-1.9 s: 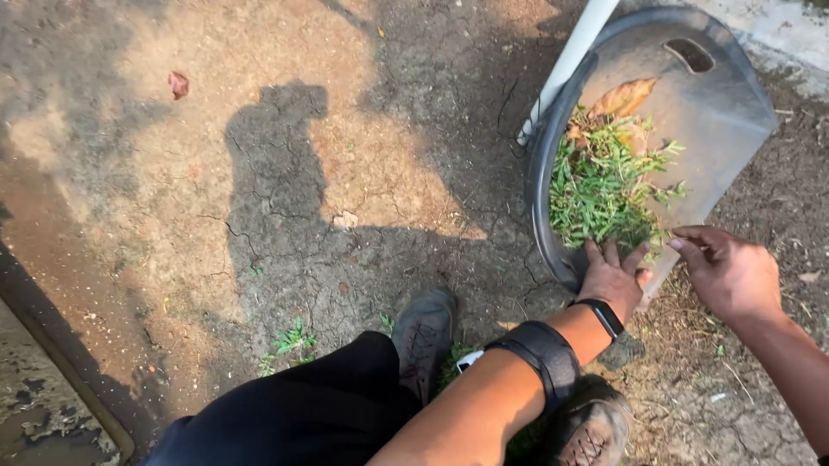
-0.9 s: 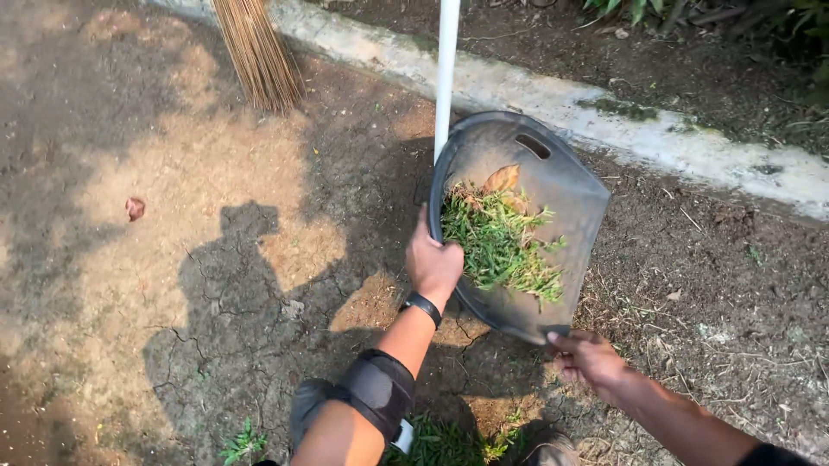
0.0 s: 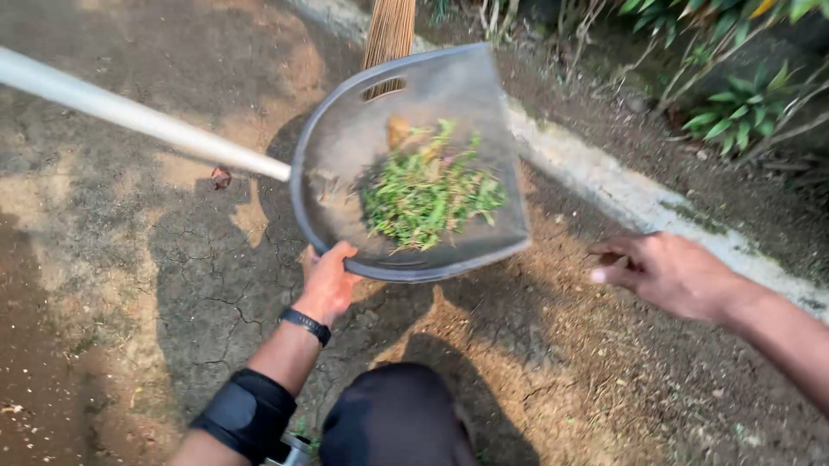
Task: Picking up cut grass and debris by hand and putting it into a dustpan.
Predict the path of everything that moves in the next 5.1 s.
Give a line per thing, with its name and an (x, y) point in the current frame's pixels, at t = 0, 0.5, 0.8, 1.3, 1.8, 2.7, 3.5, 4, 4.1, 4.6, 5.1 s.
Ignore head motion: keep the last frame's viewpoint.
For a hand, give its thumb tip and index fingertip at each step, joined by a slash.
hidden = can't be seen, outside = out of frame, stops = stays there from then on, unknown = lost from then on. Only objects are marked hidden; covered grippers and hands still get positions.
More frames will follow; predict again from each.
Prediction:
gray dustpan with white handle: (412, 166) (386, 159) (359, 145) (347, 192) (345, 208) (362, 189) (346, 194) (349, 194) (349, 193) (353, 192) (359, 188)
pile of green cut grass: (425, 194) (373, 187) (350, 163) (345, 194) (346, 210) (359, 188) (347, 198) (349, 196) (348, 195) (351, 193) (355, 188)
left hand: (353, 247)/(340, 231) (346, 243)/(338, 233) (326, 221)/(308, 205) (326, 235)/(298, 212) (310, 254)/(301, 245) (346, 220)/(318, 196) (329, 213)/(310, 205) (332, 219)/(305, 203) (333, 219)/(303, 202) (342, 218)/(306, 203) (349, 217)/(298, 183)
right hand: (583, 269)/(588, 250) (708, 291)/(713, 260) (657, 240)/(663, 219) (550, 188)/(551, 189) (545, 168)/(547, 170) (473, 169)/(475, 175) (494, 167)/(495, 162) (499, 182)/(491, 181) (494, 174)/(487, 181) (486, 178)/(482, 174) (420, 200)/(415, 205)

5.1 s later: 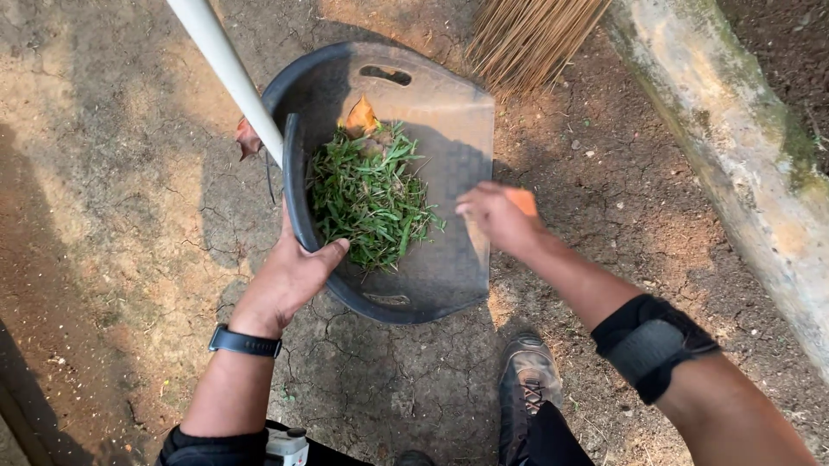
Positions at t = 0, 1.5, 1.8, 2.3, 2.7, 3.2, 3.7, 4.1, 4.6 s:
gray dustpan with white handle: (386, 184) (390, 183) (407, 196) (404, 183) (397, 190) (387, 202) (396, 192) (408, 196) (409, 198)
pile of green cut grass: (370, 198) (379, 195) (385, 203) (383, 194) (384, 203) (379, 214) (386, 202) (385, 208) (393, 208)
left hand: (350, 243)/(296, 176) (356, 245)/(319, 201) (364, 249)/(303, 187) (364, 243)/(296, 183) (365, 251)/(311, 188) (359, 265)/(325, 233) (364, 254)/(317, 200) (366, 263)/(297, 204) (369, 265)/(303, 201)
right hand: (469, 205)/(460, 209) (574, 164)/(580, 159) (566, 168)/(565, 166) (470, 215)/(474, 198) (604, 160)/(607, 157) (601, 135)/(597, 130) (595, 131)/(604, 126) (462, 185)/(461, 179) (544, 138)/(546, 130)

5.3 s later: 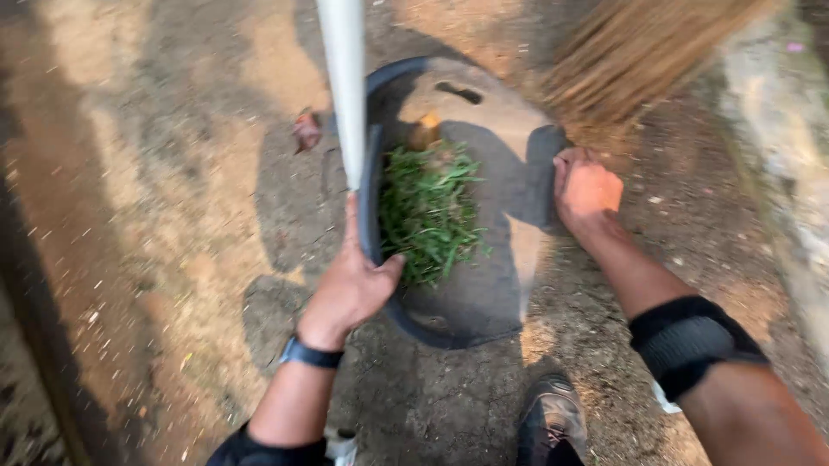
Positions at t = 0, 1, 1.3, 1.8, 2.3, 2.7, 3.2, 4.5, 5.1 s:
gray dustpan with white handle: (456, 201) (434, 168) (357, 163) (363, 170) (365, 169) (365, 167) (371, 175) (367, 174) (408, 168)
pile of green cut grass: (429, 211) (416, 181) (347, 180) (355, 190) (359, 183) (360, 182) (358, 191) (351, 185) (377, 178)
left hand: (400, 259)/(340, 195) (333, 188)/(341, 162) (275, 201)/(279, 179) (288, 215)/(283, 186) (298, 231)/(292, 206) (301, 227)/(292, 202) (302, 222)/(285, 172) (299, 217)/(283, 169) (324, 211)/(290, 149)
right hand: (558, 161)/(563, 161) (577, 220)/(570, 208) (599, 226)/(598, 216) (608, 228)/(611, 229) (563, 216)/(567, 214) (579, 213)/(579, 215) (567, 225)/(572, 228) (537, 241)/(551, 219) (423, 222)/(435, 221)

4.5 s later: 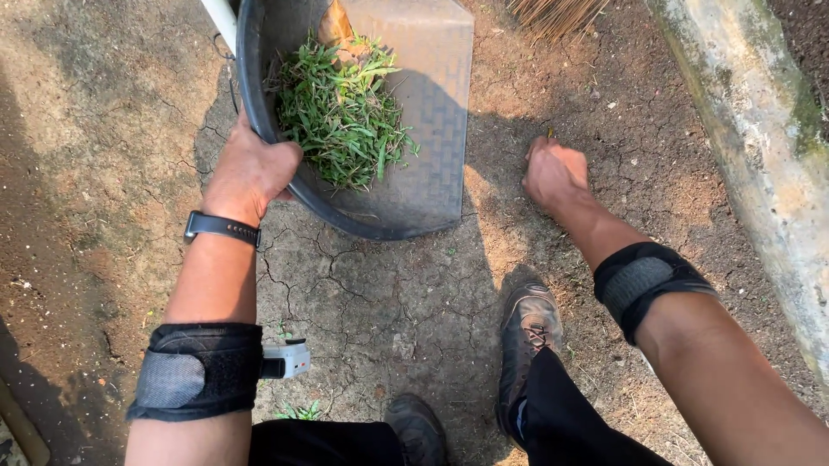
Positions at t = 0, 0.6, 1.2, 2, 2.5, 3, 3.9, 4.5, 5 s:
gray dustpan with white handle: (356, 101) (398, 95) (370, 100) (379, 103) (383, 90) (374, 102) (367, 90) (377, 94) (377, 92)
pile of green cut grass: (341, 114) (366, 108) (354, 110) (361, 111) (365, 100) (362, 113) stops
left hand: (290, 147)/(270, 100) (316, 143)/(274, 81) (308, 142)/(288, 89) (309, 143)/(288, 83) (312, 122)/(281, 66) (313, 120)/(298, 92) (313, 126)/(304, 98) (320, 126)/(306, 98) (305, 130)/(276, 77)
right hand: (530, 175)/(542, 153) (416, 151)/(428, 150) (566, 165)/(567, 161) (534, 148)/(526, 140) (531, 153)/(532, 141) (607, 257)/(606, 254) (606, 273)/(595, 269) (629, 237)/(626, 232) (590, 197)/(599, 195)

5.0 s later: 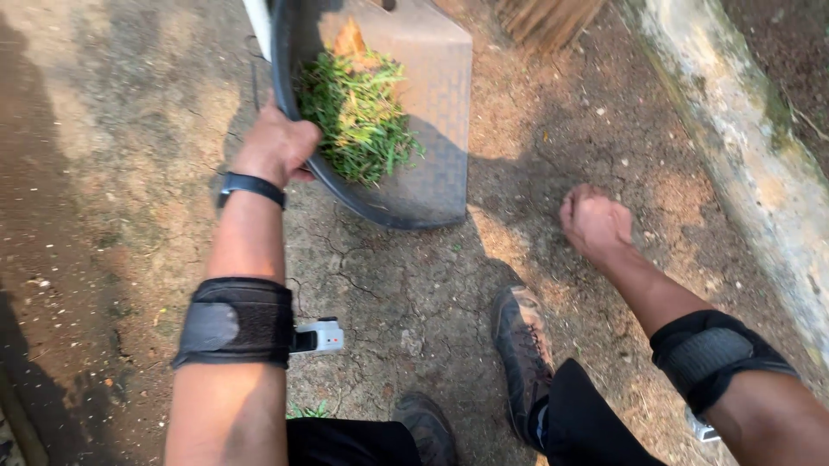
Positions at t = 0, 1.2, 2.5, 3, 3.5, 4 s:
gray dustpan with white handle: (373, 101) (384, 111) (460, 111) (433, 132) (434, 136) (411, 136)
pile of green cut grass: (356, 115) (361, 127) (436, 135) (408, 158) (408, 151) (397, 148)
reddish-brown dry leaf: hidden hidden (181, 118) (181, 118) (194, 70) (464, 182)
left hand: (306, 135)/(278, 85) (310, 142)/(278, 85) (381, 149)/(359, 105) (288, 153)/(270, 122) (257, 155)/(232, 109) (373, 176)/(347, 109)
right hand: (570, 202)/(577, 200) (543, 209)/(548, 211) (460, 274)/(452, 228) (440, 296)/(422, 254) (436, 285)/(422, 247) (431, 275)/(416, 241)

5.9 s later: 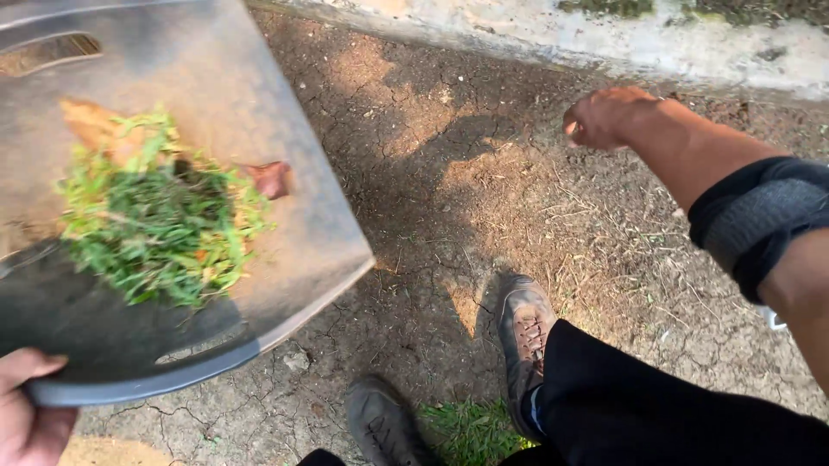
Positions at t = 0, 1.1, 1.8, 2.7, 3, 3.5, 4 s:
gray dustpan with white handle: hidden (344, 176) (284, 155) (287, 157) (298, 146) (329, 143) (314, 148)
pile of green cut grass: hidden (344, 192) (287, 175) (286, 170) (295, 166) (334, 162) (327, 164)
reddish-brown dry leaf: hidden (392, 168) (345, 161) (331, 153) (331, 148) (425, 126) (442, 116)
right hand: (569, 141)/(568, 132) (547, 160)/(549, 154) (523, 169)/(537, 167) (488, 129)/(493, 138) (367, 179)/(361, 177) (594, 146)/(598, 151) (588, 140)/(607, 149)

